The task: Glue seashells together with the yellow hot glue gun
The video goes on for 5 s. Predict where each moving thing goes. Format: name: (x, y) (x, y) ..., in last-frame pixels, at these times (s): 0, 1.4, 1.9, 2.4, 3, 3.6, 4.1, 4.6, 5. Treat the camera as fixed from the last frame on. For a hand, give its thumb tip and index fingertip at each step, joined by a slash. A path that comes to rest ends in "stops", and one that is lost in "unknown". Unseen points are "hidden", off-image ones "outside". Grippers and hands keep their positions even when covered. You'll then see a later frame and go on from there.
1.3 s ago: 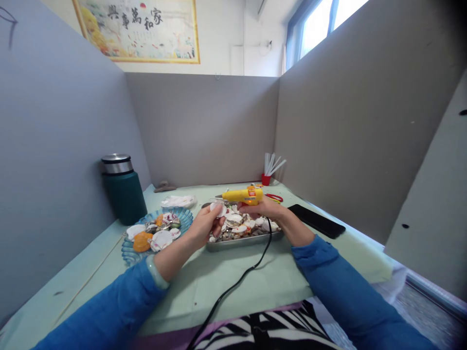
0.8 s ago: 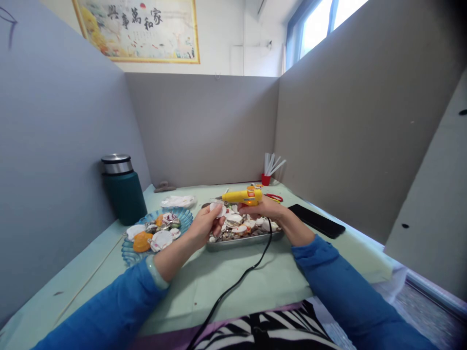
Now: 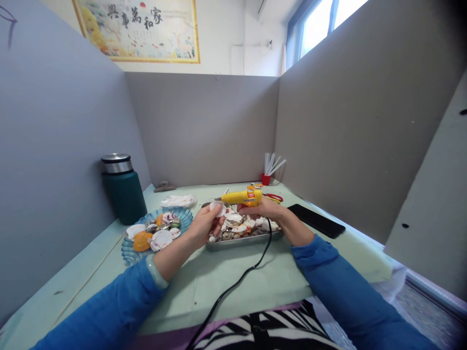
yellow hot glue gun: (244, 197) (244, 197) (246, 196) (245, 196) (244, 197) (246, 193) (234, 217) stops
left hand: (224, 204)/(222, 215) (224, 203)/(221, 213) (218, 201)/(217, 211) (220, 202)/(218, 212) (223, 203)/(221, 213) (220, 202)/(220, 212) (223, 204)/(224, 214) (227, 207)/(226, 221) (228, 208)/(228, 223)
right hand: (241, 214)/(242, 212) (241, 213)/(242, 210) (242, 212)/(241, 209) (242, 212)/(241, 209) (241, 213)/(238, 210) (240, 206)/(242, 204) (238, 219)/(238, 214) (234, 204)/(237, 212) (232, 206)/(239, 215)

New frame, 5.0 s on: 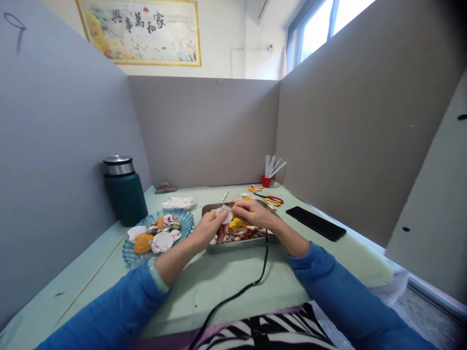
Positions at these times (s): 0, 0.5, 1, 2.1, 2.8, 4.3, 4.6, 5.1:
right hand: (233, 209)/(240, 218) (233, 212)/(241, 220) (233, 207)/(239, 218) (231, 211)/(228, 209) (232, 209)/(229, 203) (232, 213)/(224, 208) stops

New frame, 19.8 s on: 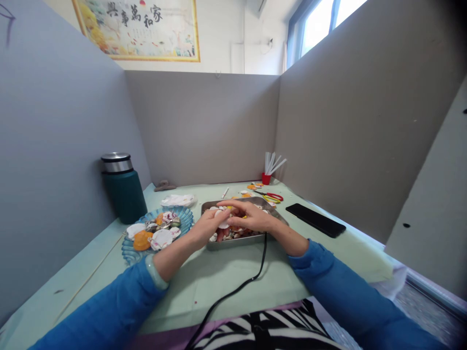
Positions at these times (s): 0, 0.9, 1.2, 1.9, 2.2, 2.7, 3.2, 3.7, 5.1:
yellow hot glue gun: (234, 214) (234, 214) (234, 214) (234, 214) (234, 214) (234, 214) (234, 214) (234, 214) (250, 181)
white glued seashell piece: (222, 218) (221, 216) (222, 215) (223, 217) (225, 215) (224, 218) (225, 219) (227, 217) (217, 209)
left hand: (232, 210)/(228, 228) (229, 208)/(228, 223) (228, 206)/(227, 223) (229, 207)/(229, 226) (230, 208)/(229, 226) (229, 208)/(228, 227) (230, 210)/(230, 226) (231, 211)/(231, 231) (222, 203)/(222, 222)
right hand: (229, 222)/(218, 207) (229, 217)/(220, 205) (229, 214)/(231, 216) (230, 214)/(237, 220) (231, 212)/(238, 219) (230, 214)/(239, 221) (231, 210)/(238, 219) (232, 207)/(238, 217) (247, 193)/(243, 188)

